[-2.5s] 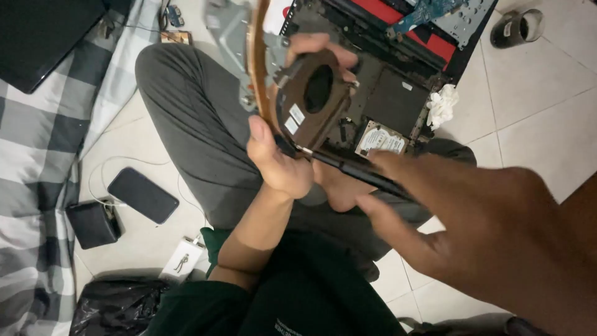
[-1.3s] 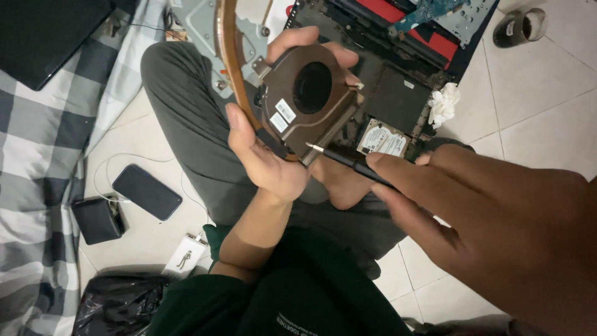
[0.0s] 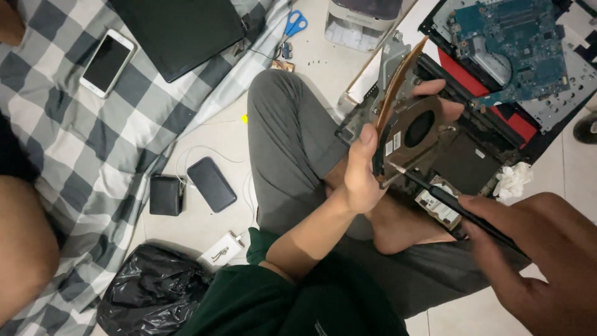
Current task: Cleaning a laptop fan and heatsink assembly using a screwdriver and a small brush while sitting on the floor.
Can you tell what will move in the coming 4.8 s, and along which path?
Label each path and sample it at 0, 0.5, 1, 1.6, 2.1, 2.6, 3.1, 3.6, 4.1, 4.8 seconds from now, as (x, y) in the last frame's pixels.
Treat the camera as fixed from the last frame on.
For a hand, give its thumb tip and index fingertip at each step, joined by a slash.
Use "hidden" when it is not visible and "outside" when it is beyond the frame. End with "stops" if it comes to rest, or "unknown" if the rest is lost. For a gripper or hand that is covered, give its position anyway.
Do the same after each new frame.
laptop fan and heatsink assembly: (407, 131) (408, 133) (408, 136) (412, 136) (411, 135) (410, 136) (406, 136) (409, 136) (413, 138) (427, 138)
black precision screwdriver: (448, 200) (451, 221) (438, 218) (442, 216) (443, 216) (442, 218) (446, 219) (443, 220) (447, 223) (441, 213)
left hand: (371, 129)/(440, 85) (368, 139)/(440, 93) (366, 138)/(441, 94) (370, 141)/(443, 97) (370, 140)/(443, 97) (373, 146)/(436, 98) (367, 146)/(434, 99) (370, 146)/(436, 100) (380, 147)/(443, 103) (390, 142)/(451, 109)
right hand: (474, 247)/(462, 199) (472, 281)/(454, 223) (455, 246)/(456, 217) (462, 242)/(460, 215) (466, 237)/(460, 214) (465, 239)/(453, 213) (472, 247)/(462, 219) (466, 243)/(455, 217) (466, 243)/(452, 217) (452, 250)/(447, 209)

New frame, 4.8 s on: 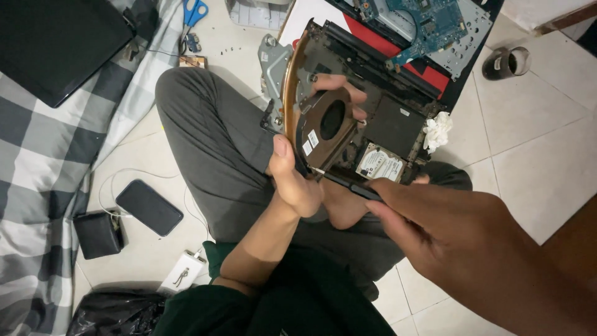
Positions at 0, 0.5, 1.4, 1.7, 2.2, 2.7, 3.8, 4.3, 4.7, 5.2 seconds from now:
laptop fan and heatsink assembly: (320, 123) (316, 124) (334, 153) (344, 153) (342, 154) (341, 153) (338, 158) (341, 161) (341, 142) (313, 140)
black precision screwdriver: (362, 190) (363, 194) (357, 103) (360, 102) (344, 97) (339, 96) (331, 116) (332, 116) (350, 127) (371, 209)
left hand: (280, 138)/(339, 85) (261, 135)/(332, 81) (290, 95)/(366, 87) (306, 94)/(365, 88) (303, 96)/(370, 96) (296, 98)/(370, 91) (298, 108)/(365, 105) (307, 115)/(368, 118) (288, 111)/(359, 110) (260, 158)/(337, 105)
right hand: (379, 224)/(366, 186) (373, 220)/(373, 191) (393, 56)/(352, 55) (369, 59)/(338, 59) (352, 69)/(342, 68) (370, 97)/(362, 96) (326, 62)/(318, 63) (335, 61)/(307, 77) (399, 121)/(352, 103) (399, 248)/(375, 199)

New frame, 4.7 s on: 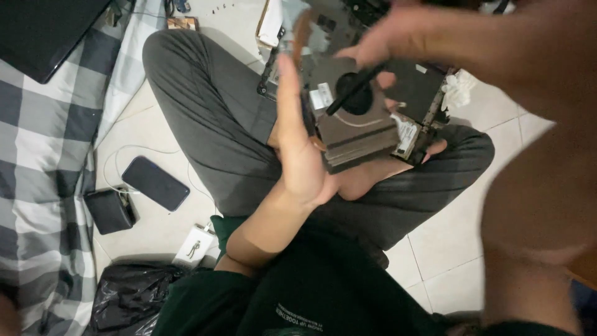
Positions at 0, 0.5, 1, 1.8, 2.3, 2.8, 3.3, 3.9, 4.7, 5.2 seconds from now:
laptop fan and heatsink assembly: (345, 105) (307, 102) (321, 119) (328, 117) (321, 114) (316, 110) (315, 102) (347, 106) (347, 110) (367, 115)
black precision screwdriver: (356, 86) (381, 180) (379, 197) (388, 198) (365, 191) (371, 191) (406, 179) (421, 175) (417, 192) (421, 196)
left hand: (282, 70)/(367, 64) (244, 126)/(336, 55) (286, 124)/(355, 87) (290, 109)/(360, 78) (276, 103)/(351, 74) (275, 99)/(345, 71) (282, 112)/(352, 63) (337, 90)/(374, 80) (329, 97)/(382, 98) (362, 102)/(398, 114)
right hand: (415, 75)/(358, 56) (411, 222)/(386, 170) (405, 233)/(382, 183) (437, 248)/(372, 198) (373, 228)/(393, 201) (373, 214)/(362, 172) (405, 198)/(397, 167) (433, 197)/(421, 164) (433, 208)/(420, 167) (431, 219)/(417, 179)

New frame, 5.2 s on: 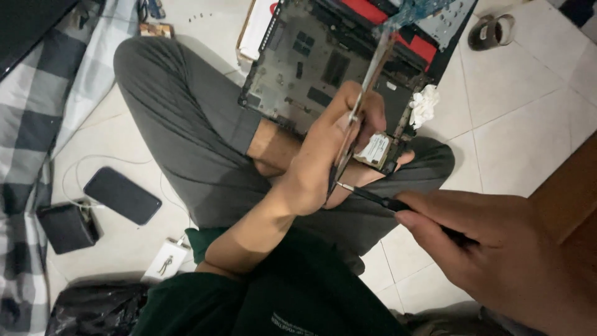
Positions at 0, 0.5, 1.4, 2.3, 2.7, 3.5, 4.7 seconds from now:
laptop fan and heatsink assembly: (353, 135) (354, 132) (348, 131) (348, 142) (308, 130) (289, 131) hidden
black precision screwdriver: (396, 206) (392, 205) (397, 205) (409, 203) (399, 157) (376, 152) hidden
left hand: (348, 125)/(379, 135) (349, 115)/(383, 133) (341, 113)/(379, 126) (340, 102)/(383, 123) (278, 83)/(340, 80) (258, 99)/(315, 88) (345, 192)/(340, 196)
right hand: (406, 227)/(393, 191) (406, 231)/(396, 193) (401, 224)/(404, 207) (404, 224)/(409, 187) (391, 163)/(403, 151) (357, 147)/(366, 148) (335, 173)/(327, 172)

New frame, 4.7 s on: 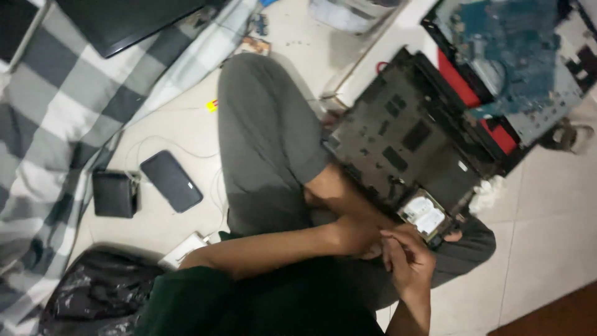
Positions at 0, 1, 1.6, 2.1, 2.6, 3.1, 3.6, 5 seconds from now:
black precision screwdriver: hidden (334, 212) (368, 209) (341, 215) (381, 238) hidden hidden hidden
left hand: (379, 245)/(373, 247) (328, 216)/(331, 218) (310, 211)/(303, 215) (339, 218)/(327, 230) (380, 233)/(375, 240) (335, 139)/(329, 122) (342, 145)/(339, 125) (351, 245)/(344, 240)
right hand: (392, 237)/(384, 233) (357, 207)/(355, 208) (365, 207)/(370, 212) (350, 218)/(354, 218) (394, 239)/(393, 238) (413, 247)/(432, 239) (424, 241)/(437, 234) (366, 262)/(368, 258)

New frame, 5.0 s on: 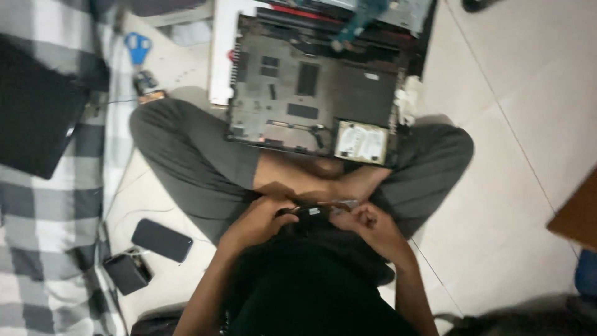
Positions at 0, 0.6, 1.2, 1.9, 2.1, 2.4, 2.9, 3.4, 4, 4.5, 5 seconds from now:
laptop fan and heatsink assembly: (317, 215) (166, 29) (90, 214) (318, 291) (369, 226) (371, 206) (329, 206) (297, 204) (321, 211) (319, 229) (305, 234)
maroon cigarette pack: (152, 96) (152, 96) (152, 96) (152, 96) (152, 96) (158, 107) (186, 108) stops
left hand: (300, 215)/(297, 212) (155, 47)/(161, 54) (82, 240)/(94, 230) outside/(136, 296) (121, 136)/(116, 129) (184, 125)/(152, 117) (124, 138)/(116, 136) (150, 91)/(156, 87) (159, 82)/(156, 77) outside (171, 263)/(194, 266)
right hand: (347, 219)/(352, 214) (348, 218)/(353, 220) (328, 214)/(320, 202) (332, 268)/(333, 266) (378, 206)/(376, 202) (383, 186)/(379, 185) (341, 184)/(346, 199) (303, 190)/(307, 197) (328, 199)/(325, 201) (328, 215)/(322, 197) (317, 222)/(317, 205)

